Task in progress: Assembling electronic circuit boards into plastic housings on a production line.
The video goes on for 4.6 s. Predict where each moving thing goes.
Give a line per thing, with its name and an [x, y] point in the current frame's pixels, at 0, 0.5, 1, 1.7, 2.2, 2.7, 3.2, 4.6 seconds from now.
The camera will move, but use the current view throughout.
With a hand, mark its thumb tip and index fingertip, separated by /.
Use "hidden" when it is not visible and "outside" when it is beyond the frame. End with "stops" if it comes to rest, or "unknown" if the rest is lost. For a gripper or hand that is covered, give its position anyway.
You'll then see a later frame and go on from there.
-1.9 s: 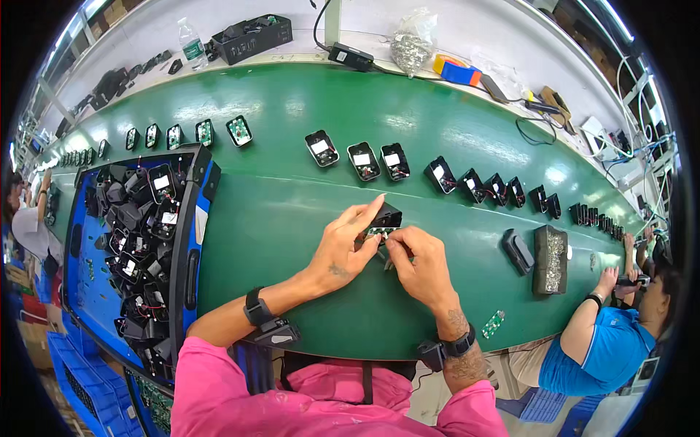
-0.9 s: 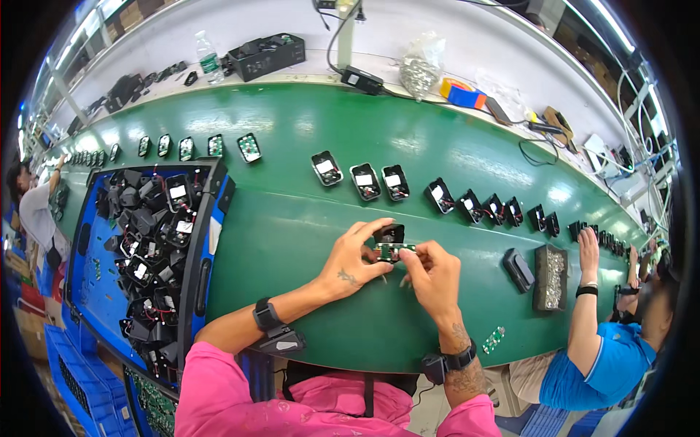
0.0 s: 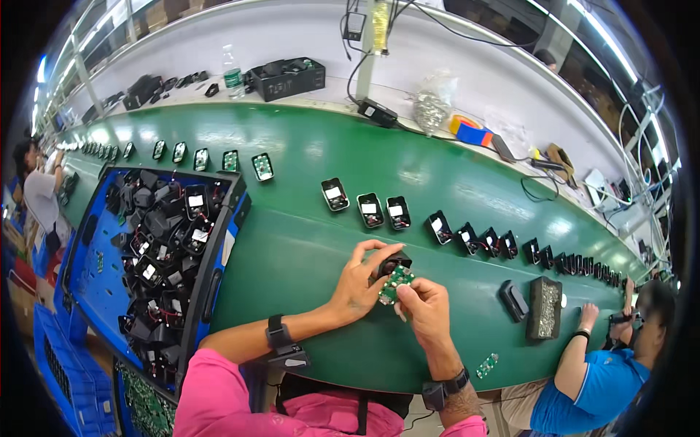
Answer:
black plastic housing: [394, 265] [407, 269] [403, 276] [400, 281] [400, 279] [339, 192] [279, 170] [261, 168]
green circuit board: [396, 284] [404, 280] [401, 277] [399, 280] [399, 279] hidden hidden [261, 167]
black plastic housing: [335, 194] [335, 194] [335, 194] [335, 194] [335, 194] [335, 194] [335, 194] [458, 319]
green circuit board: [487, 365] [487, 365] [487, 365] [487, 365] [487, 365] [487, 365] [487, 365] [475, 374]
left hand: [389, 275]/[400, 245] [392, 281]/[411, 250] [395, 274]/[404, 258] [393, 279]/[401, 259] [392, 278]/[399, 258] [334, 199]/[335, 179] [308, 191]/[300, 155] [413, 329]/[435, 288]
right hand: [400, 285]/[396, 289] [408, 279]/[408, 289] [407, 276]/[410, 276] [407, 277]/[411, 254] [406, 276]/[408, 256] [395, 278]/[408, 253] [381, 285]/[384, 273] [476, 383]/[471, 384]

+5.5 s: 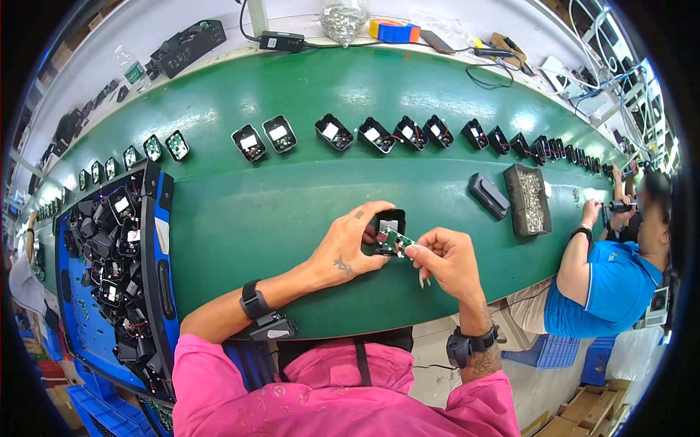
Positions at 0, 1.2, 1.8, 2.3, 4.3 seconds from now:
black plastic housing: [388, 227] [383, 211] [393, 214] [388, 210] [388, 211]
green circuit board: [396, 243] [385, 223] [389, 229] stops
left hand: [385, 256]/[391, 205] [372, 232]/[377, 194] [377, 235]/[391, 192] [376, 235]/[384, 193] [373, 229]/[385, 192]
right hand: [409, 248]/[414, 252] [397, 233]/[398, 231] [403, 236]/[405, 236] [396, 231]/[400, 231] [396, 228]/[390, 231]

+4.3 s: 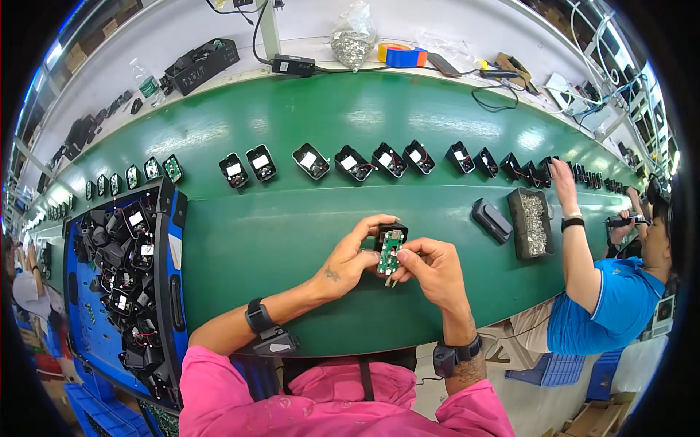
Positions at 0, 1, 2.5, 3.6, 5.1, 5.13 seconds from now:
green circuit board: [389, 252] [379, 253] [388, 240] [387, 242] [425, 241] [423, 241]
left hand: [378, 253]/[390, 217] [376, 246]/[381, 207] [382, 239]/[386, 212] [379, 244]/[386, 218] [389, 241]/[392, 208] [391, 243]/[395, 209]
right hand: [400, 252]/[395, 254] [389, 252]/[389, 258] [396, 244]/[396, 249] [397, 243]/[398, 230] [435, 224]/[427, 233] [434, 224]/[425, 235]

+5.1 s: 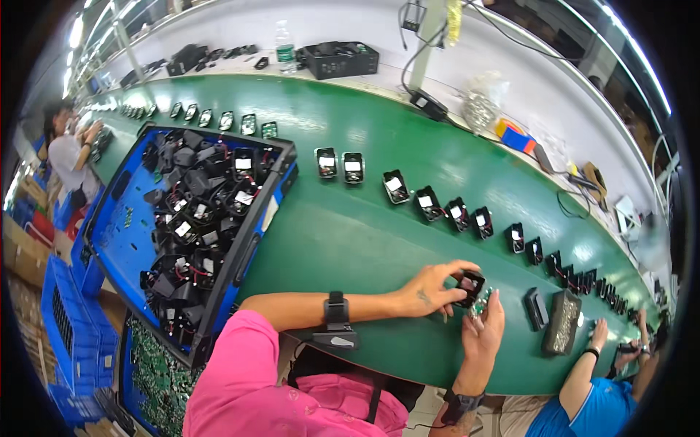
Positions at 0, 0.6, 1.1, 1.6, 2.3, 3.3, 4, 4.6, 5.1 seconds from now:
black plastic housing: [468, 287] [469, 285] [472, 284] [465, 287] [464, 290] [294, 137] [270, 130] stops
green circuit board: [481, 303] [482, 292] [464, 292] [465, 288] [464, 289] [293, 137] [270, 129] stops
black plastic housing: [326, 163] [326, 163] [326, 163] [326, 163] [326, 163] [326, 163] [327, 114] [239, 154] hidden
black plastic housing: [352, 167] [352, 167] [352, 167] [352, 167] [352, 167] [352, 167] hidden hidden [387, 155]
left hand: [460, 293]/[473, 267] [461, 297]/[478, 264] [449, 289]/[473, 265] [451, 287]/[464, 266] [451, 287]/[464, 272] [326, 268]/[327, 257] [261, 361]/[255, 346] [116, 310]/[113, 301] [150, 349]/[151, 345]
right hand: [496, 291]/[485, 298] [485, 297]/[477, 299] [462, 295]/[456, 306] [462, 294]/[463, 307] [465, 287]/[472, 269] [307, 135]/[316, 131] [333, 123]/[337, 122] [259, 159]/[278, 136] [377, 156]/[394, 151]

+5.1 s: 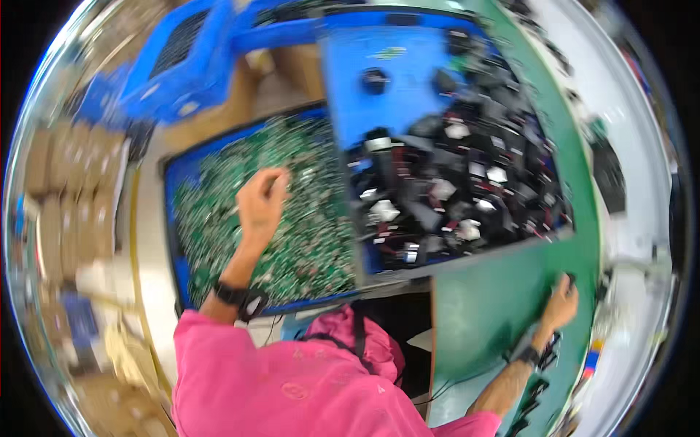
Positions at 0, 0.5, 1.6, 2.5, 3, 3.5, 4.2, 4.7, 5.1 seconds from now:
black plastic housing: [569, 283] [428, 86] hidden hidden hidden hidden hidden hidden hidden
handful of green circuit boards: hidden hidden [243, 280] [238, 269] [293, 222] [490, 395] [494, 403] [483, 404] [483, 404]
left hand: [280, 177]/[283, 174] [271, 184]/[267, 159] [242, 307]/[232, 258] [232, 286]/[226, 262] [272, 277]/[294, 230] [485, 396]/[501, 389] [284, 259]/[290, 222] [265, 302]/[280, 259] [261, 304]/[265, 272]
right hand: [566, 275]/[570, 282] [421, 129]/[437, 99] [250, 300]/[241, 268] [244, 284]/[241, 269] [294, 285]/[296, 263] [488, 406]/[497, 394] [467, 416]/[493, 422] [299, 298]/[302, 264] [273, 306]/[272, 272]

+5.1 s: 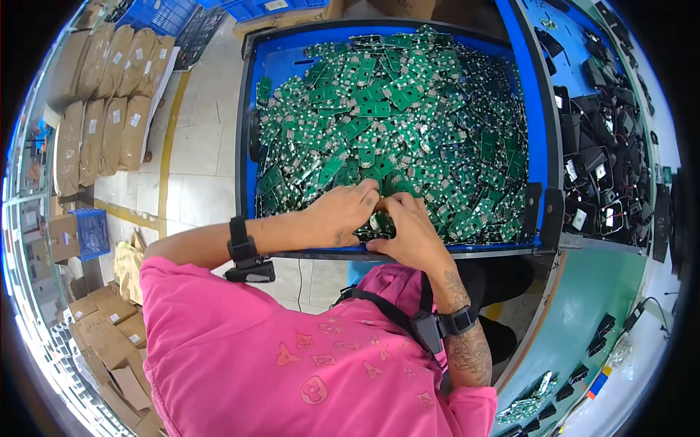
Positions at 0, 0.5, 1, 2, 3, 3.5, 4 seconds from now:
handful of green circuit boards: [528, 400] [528, 400] [528, 400] [528, 400] [528, 400] [528, 410] [528, 420]
handful of green circuit boards: [378, 219] [345, 203] [331, 182] [407, 143] [546, 403] [540, 407] [535, 411]
left hand: [356, 240]/[377, 200] [339, 224]/[356, 194] [333, 197]/[339, 178] [393, 180]/[402, 136] [536, 397]/[555, 392] unknown
right hand: [375, 246]/[385, 203] [351, 219]/[357, 201] [345, 202]/[351, 190] [405, 184]/[417, 161] [534, 408]/[544, 408] unknown

